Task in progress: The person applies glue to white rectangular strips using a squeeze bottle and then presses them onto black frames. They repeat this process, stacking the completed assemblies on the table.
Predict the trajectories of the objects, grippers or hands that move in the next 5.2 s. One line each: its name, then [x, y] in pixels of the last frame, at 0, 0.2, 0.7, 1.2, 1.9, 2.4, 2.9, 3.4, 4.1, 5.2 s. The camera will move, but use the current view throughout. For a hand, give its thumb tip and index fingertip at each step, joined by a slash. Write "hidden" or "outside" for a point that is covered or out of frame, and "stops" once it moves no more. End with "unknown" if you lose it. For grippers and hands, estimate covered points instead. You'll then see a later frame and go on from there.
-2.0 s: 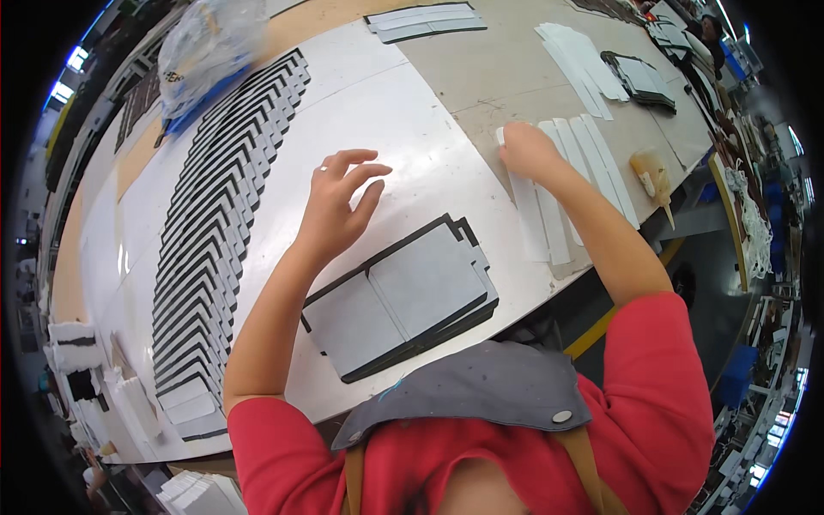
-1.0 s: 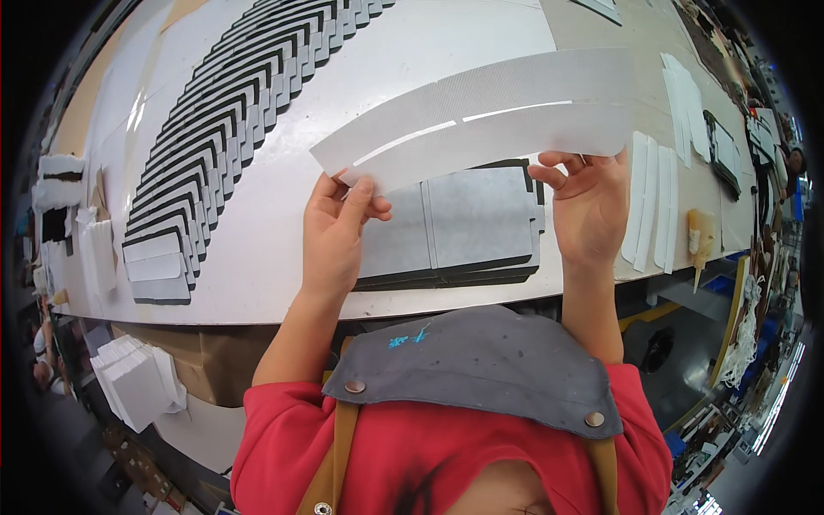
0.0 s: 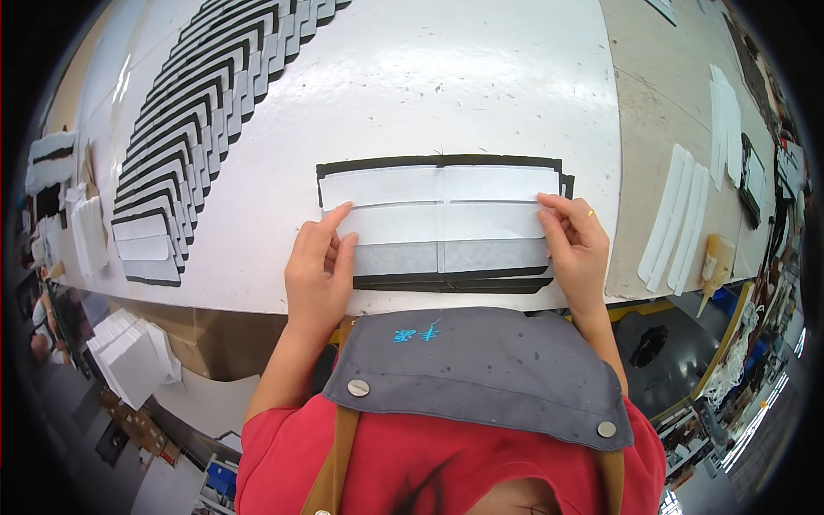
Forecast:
white slotted strip: [443, 202] [440, 201] [440, 200] [446, 202] [448, 207] [459, 205] [441, 200] [449, 200] [444, 201] outside
gray panel with black border: [440, 245] [440, 245] [440, 245] [440, 245] [445, 226] [451, 226] [437, 234] [449, 230] [443, 221] outside
left hand: [350, 239]/[349, 207] [351, 236]/[351, 202] [349, 234]/[350, 199] [348, 230]/[348, 201] [429, 235]/[444, 214] [425, 236]/[452, 220] [381, 236]/[396, 211] [367, 235]/[388, 206] [366, 239]/[381, 202] outside
right hand: [540, 217]/[539, 201] [541, 214]/[538, 198] [539, 213]/[536, 195] [547, 210]/[541, 196] [471, 179]/[469, 178] [472, 180]/[466, 162] [486, 179]/[474, 158] [552, 222]/[536, 196] [548, 188]/[553, 184] [667, 7]/[679, 10]

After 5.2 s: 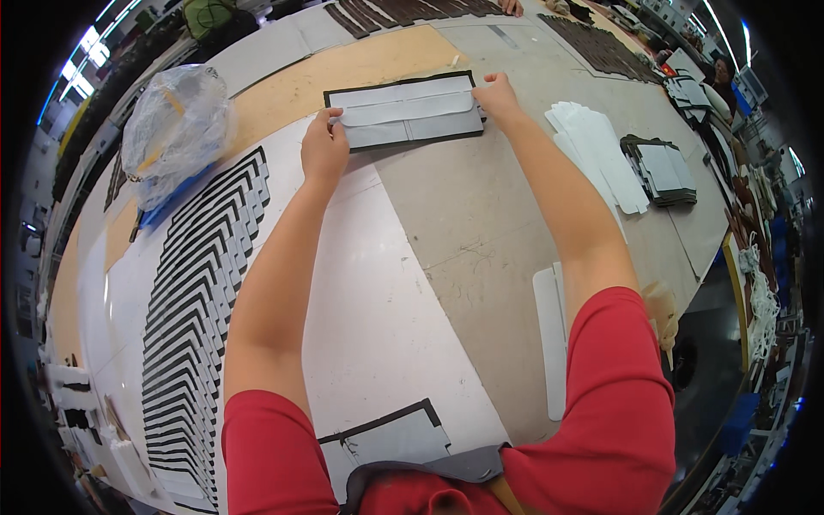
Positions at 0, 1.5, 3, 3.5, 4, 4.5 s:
white slotted strip: [403, 102] [412, 110] [417, 112] [417, 112] [417, 112] hidden
gray panel with black border: [406, 113] [411, 124] [418, 150] stops
white slotted strip: [551, 341] [551, 341] [551, 341] [551, 341] [562, 348] [327, 461]
left hand: [336, 129]/[340, 117] [356, 140]/[358, 137] [354, 129]/[353, 126] [309, 300]/[310, 285] [297, 416]/[299, 407] [324, 450]/[331, 420]
right hand: [473, 94]/[487, 80] [480, 104]/[487, 105] [526, 105]/[527, 97] [554, 279]/[560, 273] [544, 274]/[550, 269] [412, 435]/[397, 416]

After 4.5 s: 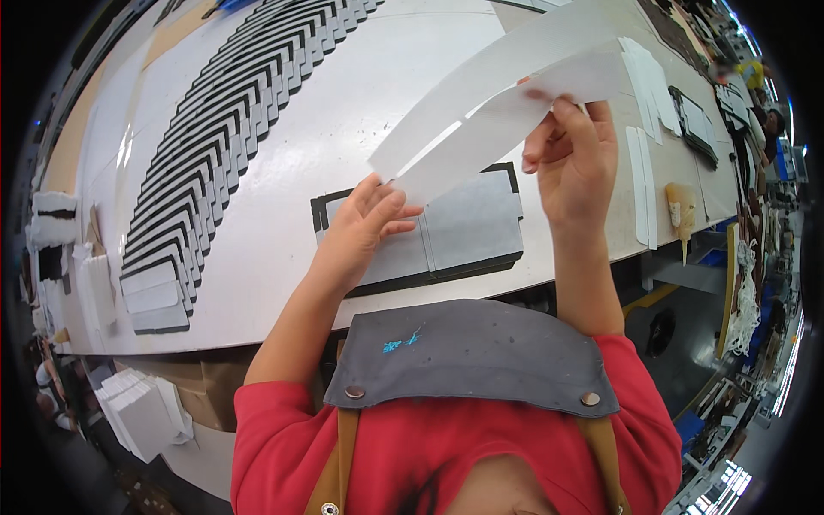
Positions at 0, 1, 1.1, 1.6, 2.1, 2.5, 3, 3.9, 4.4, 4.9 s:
white slotted strip: [470, 116] [427, 225] [427, 223] [425, 220] [196, 125] [218, 93] [257, 103] [420, 154] [425, 221] [424, 223]
left hand: [395, 190]/[397, 178] [350, 271]/[346, 242] [349, 270]/[347, 240] [336, 263]/[337, 232] [165, 248]/[143, 219] [160, 238]/[141, 209] [192, 216]/[171, 179] [307, 238]/[301, 201] [340, 261]/[348, 228] [342, 262]/[346, 228]
right hand: [568, 101]/[555, 85] [510, 228]/[509, 203] [510, 227]/[507, 205] [511, 227]/[508, 201] [432, 200]/[435, 196] [429, 197]/[434, 193] [424, 254]/[430, 247] [518, 157]/[525, 130] [516, 230]/[504, 205] [514, 230]/[499, 204]

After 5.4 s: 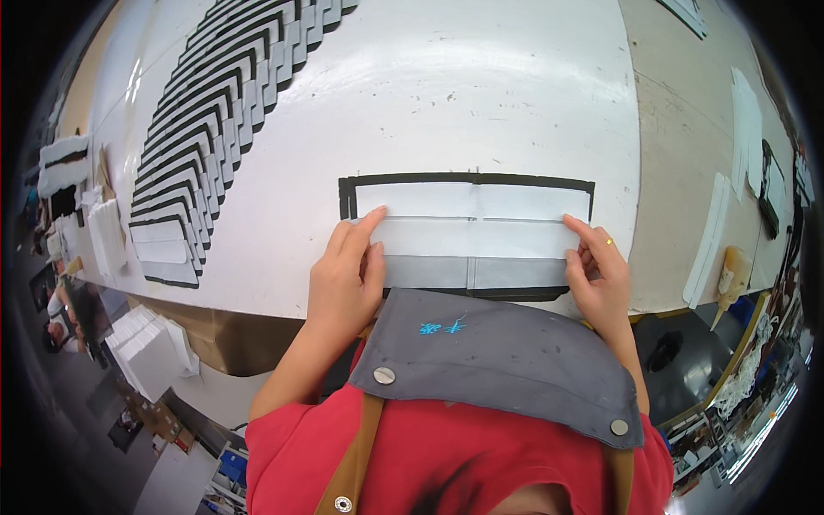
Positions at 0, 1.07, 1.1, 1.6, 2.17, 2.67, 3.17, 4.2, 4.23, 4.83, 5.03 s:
white slotted strip: [472, 219] [477, 216] [476, 216] [477, 222] [479, 216] [495, 199] [596, 61] outside outside outside outside
gray panel with black border: [471, 260] [479, 257] [478, 256] [477, 246] [479, 248] [516, 246] [636, 88] outside outside [689, 17] [689, 17]
left hand: [376, 249]/[383, 210] [448, 231]/[458, 217] [449, 231]/[459, 219] [452, 239]/[459, 232] [447, 237]/[464, 228] [379, 176]/[361, 120] [494, 37]/[511, 6] outside outside outside outside
right hand: [573, 255]/[567, 220] [517, 198]/[513, 176] [513, 196]/[510, 176] [504, 192]/[502, 186] [588, 204]/[585, 189] [608, 183]/[613, 184] [669, 103]/[680, 69] [680, 7]/[679, 6] [680, 7]/[680, 6] [741, 89]/[739, 90] [711, 179]/[712, 182]

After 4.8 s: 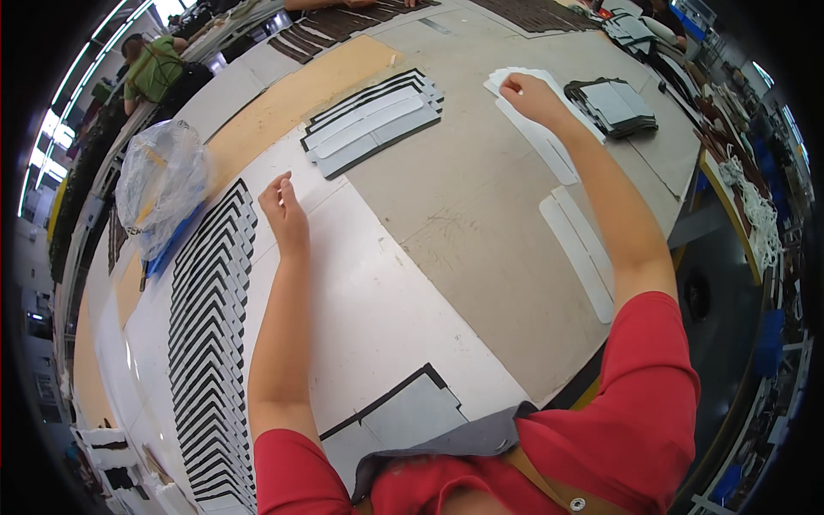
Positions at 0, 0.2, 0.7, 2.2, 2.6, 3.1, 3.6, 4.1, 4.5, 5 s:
white slotted strip: [581, 251] [586, 260] [524, 207] [398, 417] [399, 414] [400, 413] [396, 417] [395, 420] [403, 422] [402, 422]
gray panel with black border: [393, 425] [393, 425] [393, 425] [393, 425] [393, 425] [393, 425] [393, 425] [401, 446] stops
left hand: [284, 186]/[288, 177] [294, 249]/[300, 237] [339, 380]/[340, 365] [344, 468]/[327, 455] [342, 465]/[332, 451] [342, 463]/[331, 448] [340, 465]/[330, 449] [341, 465]/[331, 451] [343, 467]/[333, 453] [373, 454]/[367, 439]
right hand: [496, 95]/[499, 94] [546, 203]/[552, 200] [520, 213]/[521, 206] [454, 398]/[443, 379] [452, 394]/[441, 386] [454, 393]/[442, 386] [449, 396]/[433, 383] [388, 401]/[377, 393] [385, 404]/[381, 407] [389, 403]/[377, 404]

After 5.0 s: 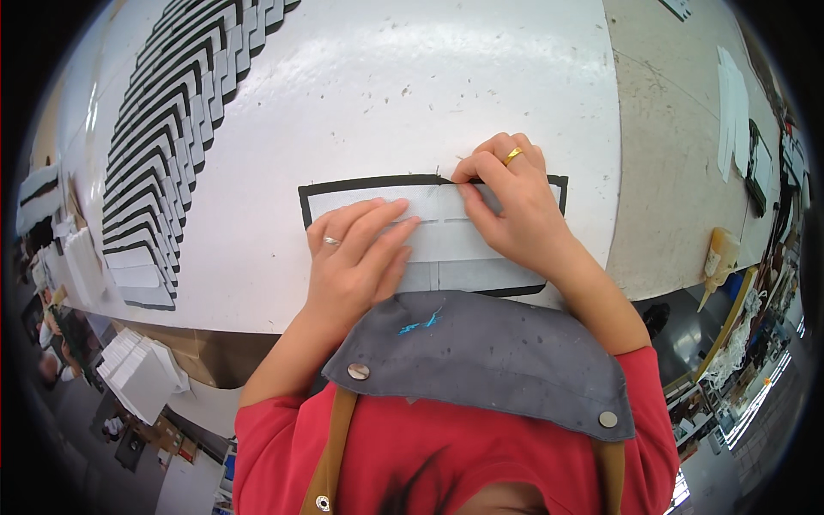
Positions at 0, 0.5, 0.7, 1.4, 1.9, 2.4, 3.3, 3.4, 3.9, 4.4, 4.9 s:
white slotted strip: [439, 220] [451, 219] [444, 224] [447, 215] [444, 219] [511, 97] outside outside outside outside outside
gray panel with black border: [436, 252] [439, 255] [442, 254] [441, 245] [440, 244] [505, 122] outside outside outside outside outside
bunch of black-bordered gray panels: [760, 165] [760, 165] [760, 165] [760, 165] [760, 165] [760, 165] [760, 165] [760, 165] [760, 165] [766, 174] [776, 176]
left hand: [394, 246]/[406, 222] [411, 248]/[436, 225] [411, 245]/[436, 224] [414, 243]/[431, 215] [381, 245]/[394, 222] [379, 87]/[354, 27] outside outside outside [605, 67]/[619, 47] [605, 58]/[615, 45]
right hand: [472, 189]/[464, 182] [472, 204]/[464, 183] [471, 255]/[455, 216] [559, 196]/[557, 170] [557, 203]/[557, 200] [620, 131]/[625, 101] outside outside outside [747, 153]/[747, 152] [775, 188]/[770, 187]

